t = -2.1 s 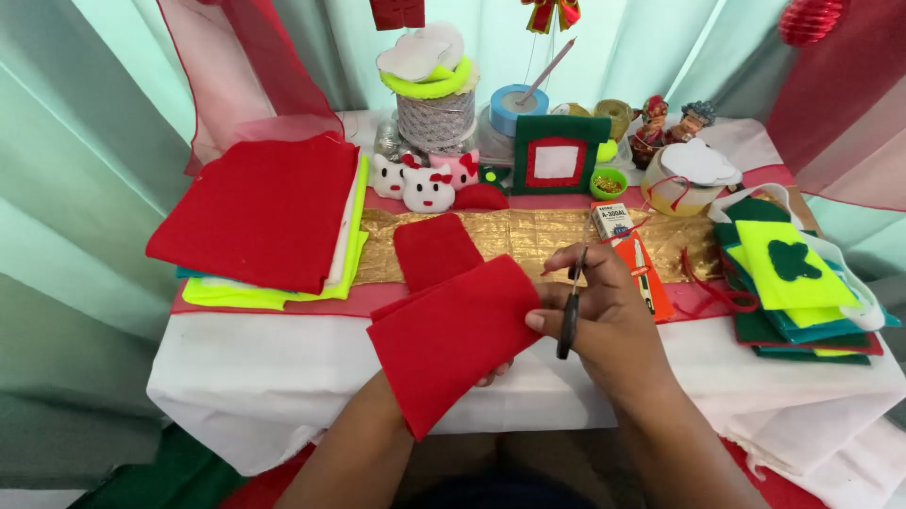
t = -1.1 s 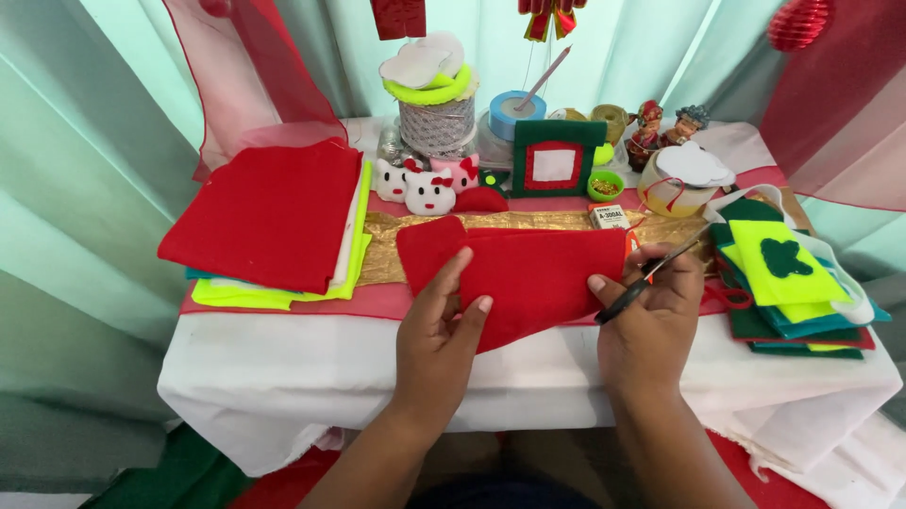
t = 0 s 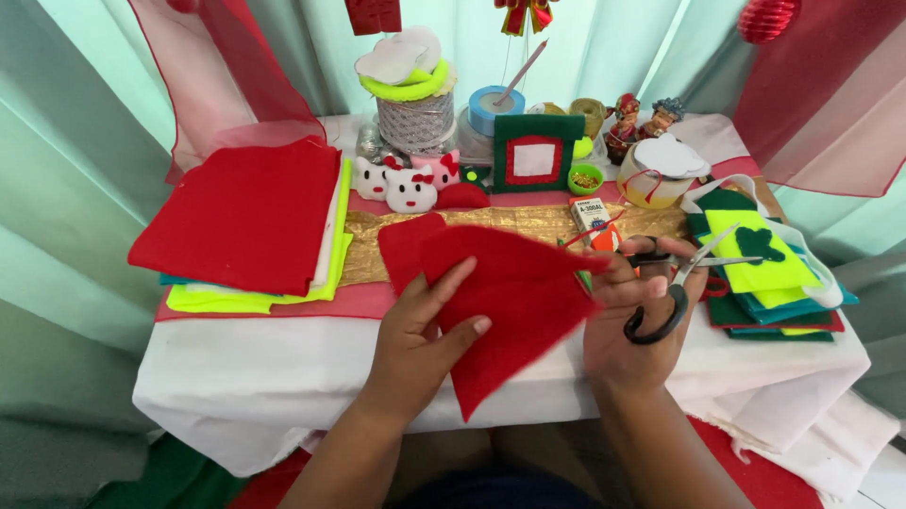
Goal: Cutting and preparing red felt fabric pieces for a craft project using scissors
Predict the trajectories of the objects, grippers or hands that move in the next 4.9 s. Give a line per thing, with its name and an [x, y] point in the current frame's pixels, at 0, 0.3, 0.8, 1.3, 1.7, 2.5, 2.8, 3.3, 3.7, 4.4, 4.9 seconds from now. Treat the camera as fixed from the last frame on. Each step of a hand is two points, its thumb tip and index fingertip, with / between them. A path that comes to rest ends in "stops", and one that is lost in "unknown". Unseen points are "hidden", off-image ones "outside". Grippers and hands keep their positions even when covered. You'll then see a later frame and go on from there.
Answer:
large red felt piece: [507, 304] [492, 283] [501, 307] [499, 316] [497, 327] [500, 323] [501, 322] [500, 320] [499, 317] stops
black-handled scissors: [681, 276] [620, 260] [607, 262] [637, 256] [609, 316] [595, 326] [587, 329] [587, 320] [582, 315] stops
left hand: [483, 315]/[475, 257] [452, 303]/[441, 228] [457, 320]/[456, 239] [447, 317]/[452, 241] [445, 310]/[441, 245] stops
right hand: [663, 279]/[668, 251] [606, 258]/[610, 238] [564, 270]/[590, 236] [591, 264]/[616, 237] [576, 341]/[578, 315] [589, 347]/[543, 301] [569, 352]/[538, 311] [562, 338]/[539, 310] [557, 334]/[536, 299] [549, 325]/[539, 305] [559, 323]/[542, 297]

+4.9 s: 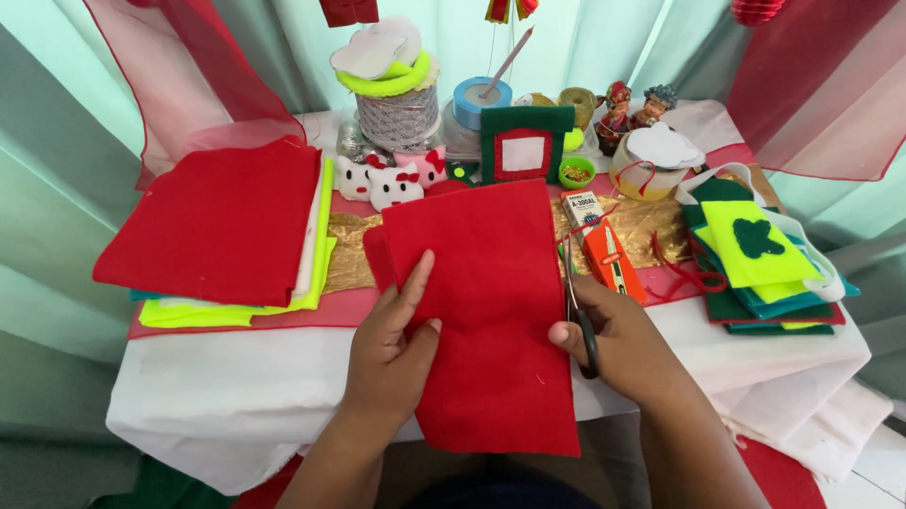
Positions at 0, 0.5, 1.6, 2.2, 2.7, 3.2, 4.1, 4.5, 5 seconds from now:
black-handled scissors: [576, 311] [574, 312] [572, 311] [571, 303] [569, 299] [577, 294] [578, 282] [580, 272] [573, 262]
right hand: [552, 326]/[534, 297] [543, 330]/[530, 301] [541, 322]/[531, 296] [536, 315]/[528, 293] [533, 312]/[529, 293] [544, 307]/[536, 294] [547, 298]/[539, 285] [547, 282]/[549, 281] [537, 270]/[544, 277]

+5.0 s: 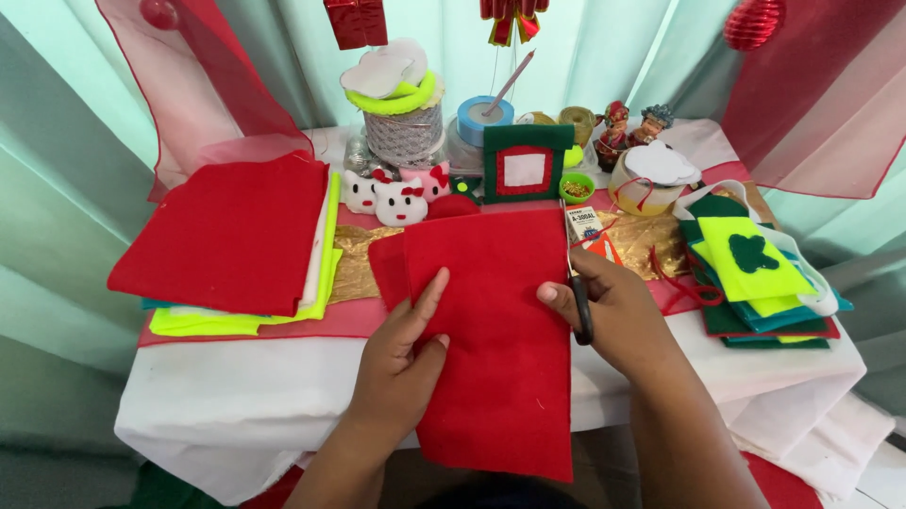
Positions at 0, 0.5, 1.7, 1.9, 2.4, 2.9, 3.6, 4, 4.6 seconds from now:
large red felt piece: [493, 341] [494, 340] [470, 310] [473, 316] [469, 315] [463, 311] [498, 290] [485, 291] [488, 298]
black-handled scissors: [575, 276] [574, 277] [575, 292] [563, 282] [568, 285] [553, 312] [527, 356] stops
left hand: [442, 334]/[443, 267] [444, 333]/[445, 266] [423, 316]/[404, 246] [425, 323]/[414, 249] [419, 316]/[419, 255] [417, 323]/[390, 246] [449, 337]/[461, 273] [406, 307]/[441, 270] [437, 321]/[405, 241]
right hand: [539, 283]/[546, 290] [537, 283]/[543, 288] [557, 304]/[561, 252] [558, 314]/[561, 254] [531, 323]/[547, 268] [534, 340]/[526, 275] [551, 304]/[558, 319] [540, 314]/[566, 321] [548, 307]/[572, 266]

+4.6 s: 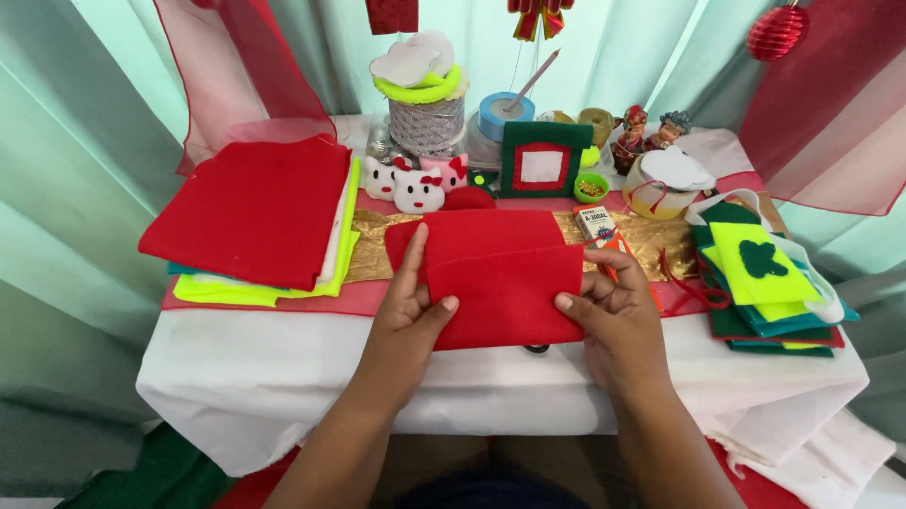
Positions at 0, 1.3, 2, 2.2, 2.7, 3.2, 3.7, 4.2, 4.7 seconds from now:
large red felt piece: [501, 284] [528, 288] [521, 294] [512, 305] [509, 306] [508, 308] [515, 303] [458, 269] [467, 317]
black-handled scissors: [537, 346] [537, 346] [537, 346] [537, 346] [537, 346] [537, 346] [537, 346] [537, 346] [561, 311]
left hand: [453, 300]/[425, 223] [487, 314]/[477, 270] [483, 299]/[495, 285] [479, 295]/[490, 287] [478, 297]/[490, 288] [475, 300]/[466, 268] [485, 311]/[485, 281] [419, 275]/[416, 248] [428, 278]/[432, 269]
right hand: [559, 298]/[585, 260] [582, 276]/[568, 272] [568, 281]/[559, 276] [564, 285]/[557, 278] [576, 299]/[591, 256] [564, 305]/[569, 295] [581, 296]/[603, 258] [571, 301]/[572, 259] [535, 332]/[559, 300]

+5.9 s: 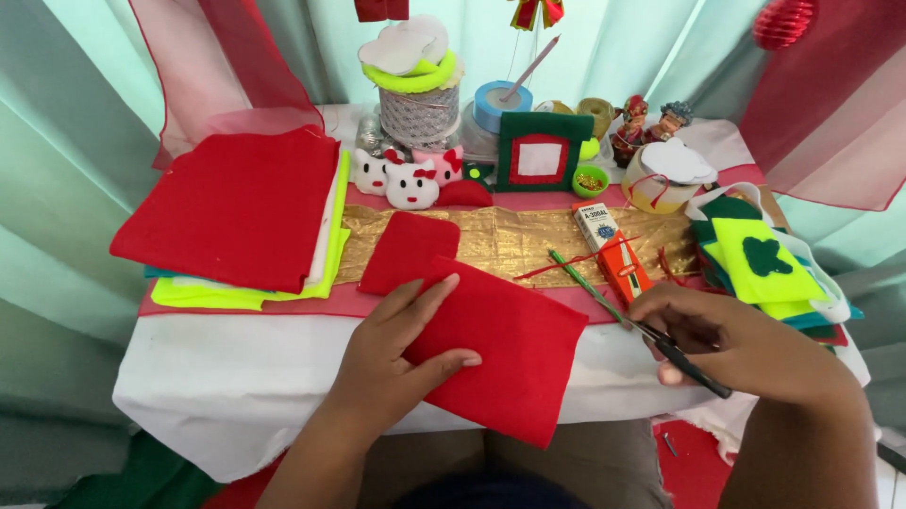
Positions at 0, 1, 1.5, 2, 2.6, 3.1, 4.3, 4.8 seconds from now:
large red felt piece: [491, 348] [491, 356] [491, 357] [492, 358] [492, 358] [494, 362] [501, 367] [500, 367]
black-handled scissors: [665, 345] [645, 346] [643, 345] [638, 346] [637, 345] [641, 349] [643, 346] [671, 349]
left hand: [471, 353]/[452, 276] [462, 369]/[447, 286] [458, 369]/[446, 287] [458, 370]/[446, 289] [458, 373]/[441, 289] [463, 380]/[442, 295] [457, 365]/[467, 315] [456, 365]/[465, 313]
right hand: [650, 373]/[630, 330] [645, 383]/[618, 339] [646, 386]/[612, 337] [643, 382]/[610, 337] [640, 384]/[611, 337] [646, 384]/[613, 339] [646, 385]/[613, 335] [677, 388]/[642, 340]

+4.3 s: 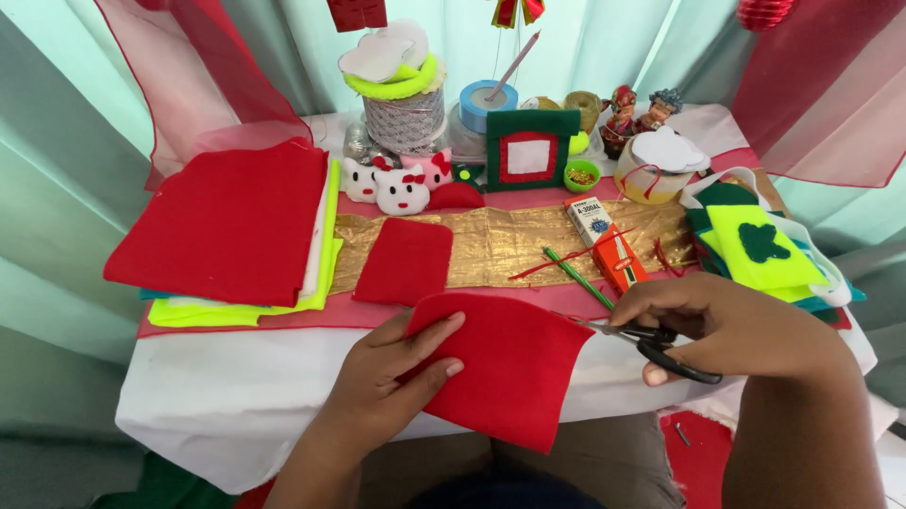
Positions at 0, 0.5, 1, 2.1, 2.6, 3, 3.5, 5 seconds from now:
black-handled scissors: [640, 338] [669, 340] [635, 335] [643, 336] [610, 334] [598, 329] [597, 331] [590, 331]
right hand: [645, 377]/[611, 328] [677, 379]/[640, 331] [641, 372]/[608, 325] [653, 374]/[619, 328] [620, 373]/[584, 326] [605, 363]/[576, 326] [606, 367]/[577, 329] [601, 368]/[565, 325]

